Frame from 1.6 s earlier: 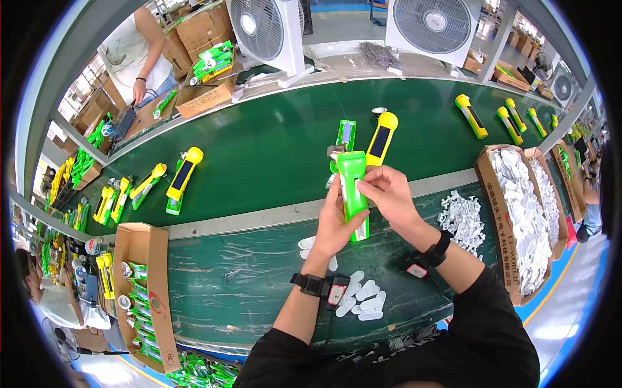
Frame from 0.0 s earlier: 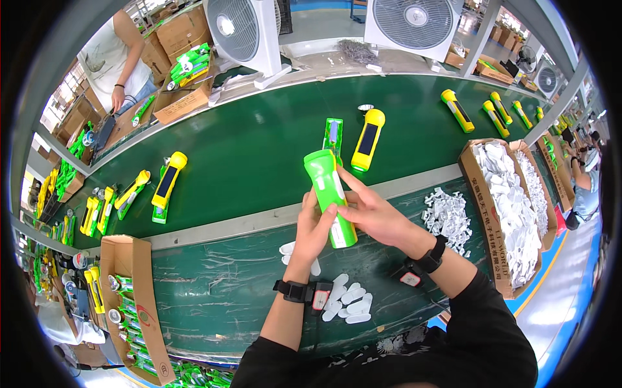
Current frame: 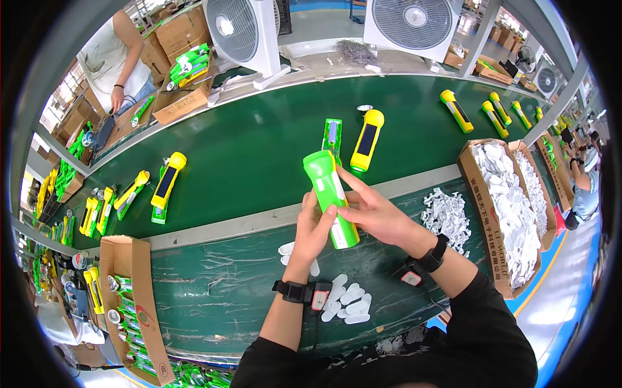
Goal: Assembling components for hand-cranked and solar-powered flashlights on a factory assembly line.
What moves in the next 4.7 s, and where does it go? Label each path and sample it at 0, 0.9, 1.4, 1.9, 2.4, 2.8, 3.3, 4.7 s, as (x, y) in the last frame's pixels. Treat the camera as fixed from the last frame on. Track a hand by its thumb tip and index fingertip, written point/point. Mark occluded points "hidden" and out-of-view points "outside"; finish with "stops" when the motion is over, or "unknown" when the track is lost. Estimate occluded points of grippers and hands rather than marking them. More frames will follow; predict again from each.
yellow and green solar flashlight: (331, 199) (419, 124) stops
yellow and green solar flashlight: (366, 141) (366, 141) (370, 144) (308, 204) (292, 209) (294, 211) (303, 208) (308, 214)
white oval plastic cover: hidden hidden hidden hidden hidden (345, 239) (321, 189) (322, 208)
left hand: (333, 206)/(325, 183) (336, 205)/(331, 184) (331, 202)/(331, 184) (306, 191)/(328, 180) (285, 188)/(306, 181) (319, 204)/(316, 185) (343, 209)/(325, 185) (346, 224)/(339, 193)
right hand: (339, 211)/(332, 174) (390, 117)/(405, 106) (374, 131)/(376, 122) (330, 199)/(332, 181) (350, 293)/(336, 284) (352, 245)/(341, 227) (327, 187)/(329, 183) (329, 189)/(326, 175)

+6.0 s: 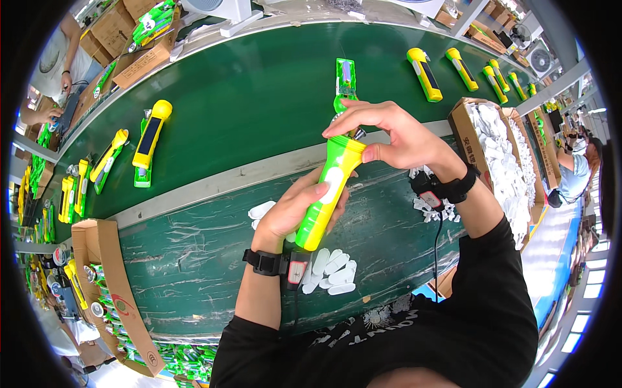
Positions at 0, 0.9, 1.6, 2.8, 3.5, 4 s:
yellow and green solar flashlight: (328, 193) (307, 174) (314, 170) (310, 167) (317, 159) (261, 100)
white oval plastic cover: (331, 185) (319, 161) (298, 163) hidden hidden hidden
small white switch button: hidden hidden (335, 143) (305, 151) (312, 136) hidden
left hand: (328, 178)/(351, 174) (311, 167)/(320, 153) (329, 175)/(318, 141) (323, 178)/(306, 136) (321, 170)/(323, 137) (283, 97)/(262, 86)
right hand: (358, 159)/(333, 135) (409, 184)/(413, 173) (336, 144)/(332, 143) (304, 154)/(303, 122) (376, 100)/(351, 94) (361, 107)/(328, 99)

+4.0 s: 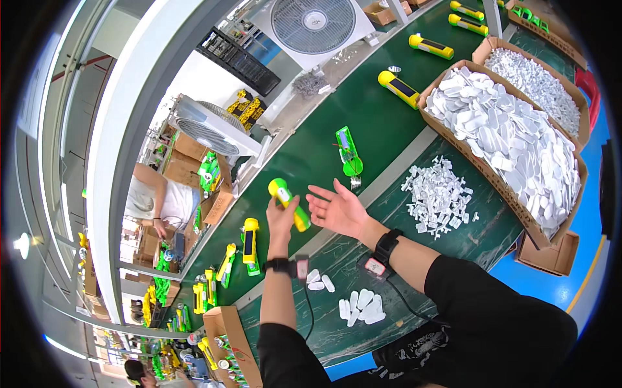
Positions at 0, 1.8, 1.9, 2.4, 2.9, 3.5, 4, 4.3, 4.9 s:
yellow and green solar flashlight: (289, 205) (276, 193) stops
green flashlight half shell with battery: (348, 152) (215, 211) (184, 264) (203, 324) (206, 317) (211, 324) stops
left hand: (297, 198)/(285, 195) (228, 220)/(219, 198) (196, 272)/(187, 250) (206, 327)/(205, 319) (213, 324)/(209, 314) (218, 332)/(210, 320) (203, 342)/(193, 332) (206, 338)/(202, 336) (189, 317)/(183, 319)
right hand: (336, 180)/(311, 190) (322, 201)/(327, 210) (322, 202)/(328, 208) (324, 206)/(327, 212) (324, 208)/(326, 214) (324, 208)/(327, 216) (320, 211)/(324, 218) stops

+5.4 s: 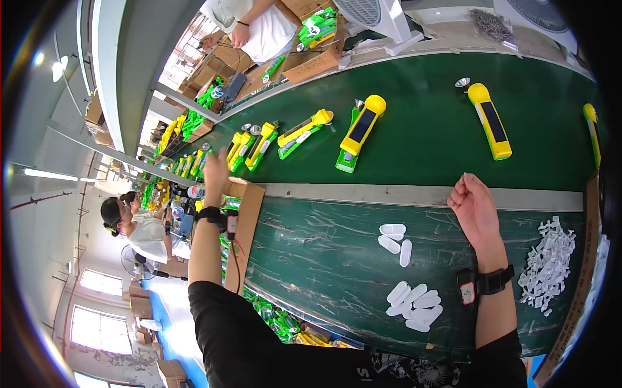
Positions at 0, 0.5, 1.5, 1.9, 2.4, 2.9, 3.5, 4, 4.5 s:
yellow and green solar flashlight: (361, 129) (361, 129) (361, 129) (361, 129) (361, 129) (360, 126) (368, 145) (412, 152) (421, 149)
left hand: (224, 150)/(217, 155) (230, 189)/(238, 202) (283, 142)/(281, 159) (336, 120)/(339, 132) (340, 106)/(343, 120) (373, 121)/(372, 129) (364, 142)/(375, 138) (410, 154)/(407, 141) (410, 154)/(418, 139)
right hand: (469, 174)/(467, 185) (469, 172)/(467, 184) (464, 173)/(462, 185) (464, 176)/(461, 185) (461, 174)/(458, 184) (462, 176)/(460, 185) (468, 176)/(465, 186) (422, 174)/(434, 149) (429, 170)/(432, 154)

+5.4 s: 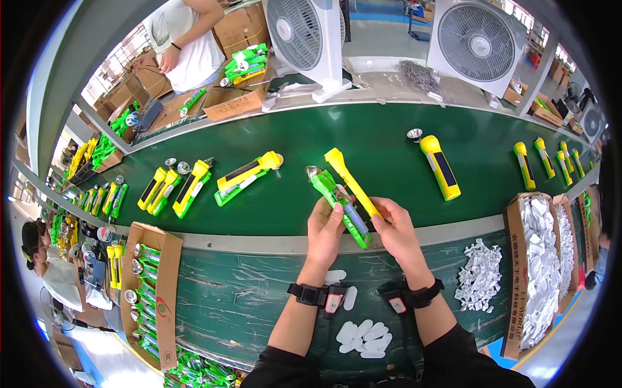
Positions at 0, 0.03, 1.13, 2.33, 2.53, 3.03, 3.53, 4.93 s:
yellow and green solar flashlight: (347, 197) (346, 196) (306, 195) (339, 204) (338, 203) (337, 206) (334, 201) (335, 209)
white oval plastic cover: hidden hidden hidden (357, 197) (364, 200) (343, 195) (325, 205) (318, 200)
left hand: (341, 203)/(344, 191) (339, 202)/(343, 190) (307, 192)/(309, 179) (358, 215)/(341, 192) (358, 214)/(339, 193) (360, 216)/(336, 191) (359, 213)/(334, 185) (320, 199)/(336, 190)
right hand: (373, 216)/(369, 202) (371, 216)/(366, 202) (353, 251)/(353, 240) (360, 198)/(355, 183) (361, 199)/(362, 191) (346, 199)/(351, 196) (330, 206)/(336, 200) (340, 236)/(345, 207)

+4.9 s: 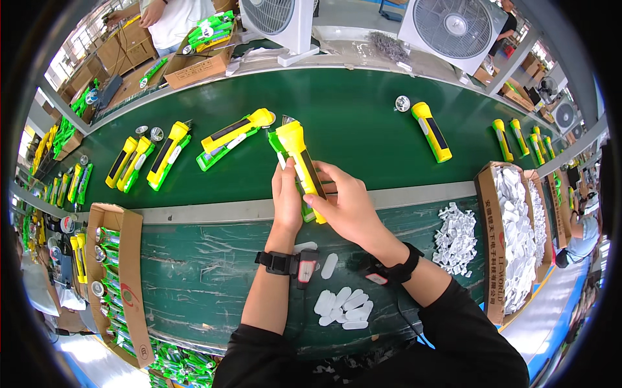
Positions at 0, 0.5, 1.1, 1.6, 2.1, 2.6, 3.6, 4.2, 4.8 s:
yellow and green solar flashlight: (300, 171) (298, 172) (320, 201) (334, 190) (325, 186) (323, 182) (323, 173) (319, 173) (316, 174)
white oval plastic cover: (282, 161) (286, 167) (313, 172) (337, 177) (331, 173) (335, 168) (312, 165) (307, 166) (306, 166)
small white switch button: hidden hidden hidden hidden hidden (415, 197) (329, 155) (323, 158) (323, 159)
left hand: (284, 160)/(300, 151) (291, 161)/(306, 150) (320, 228)/(340, 198) (336, 183)/(349, 173) (327, 173)/(339, 170) (326, 176)/(334, 164) (338, 182)/(314, 138) (329, 178)/(305, 139) (332, 185)/(311, 138)
right hand: (308, 198)/(312, 167) (303, 201)/(311, 179) (328, 179)/(323, 166) (437, 216)/(441, 182) (441, 218)/(446, 212) (413, 200)/(418, 197) (328, 154)/(331, 142) (323, 154)/(326, 141) (324, 155)/(325, 146)

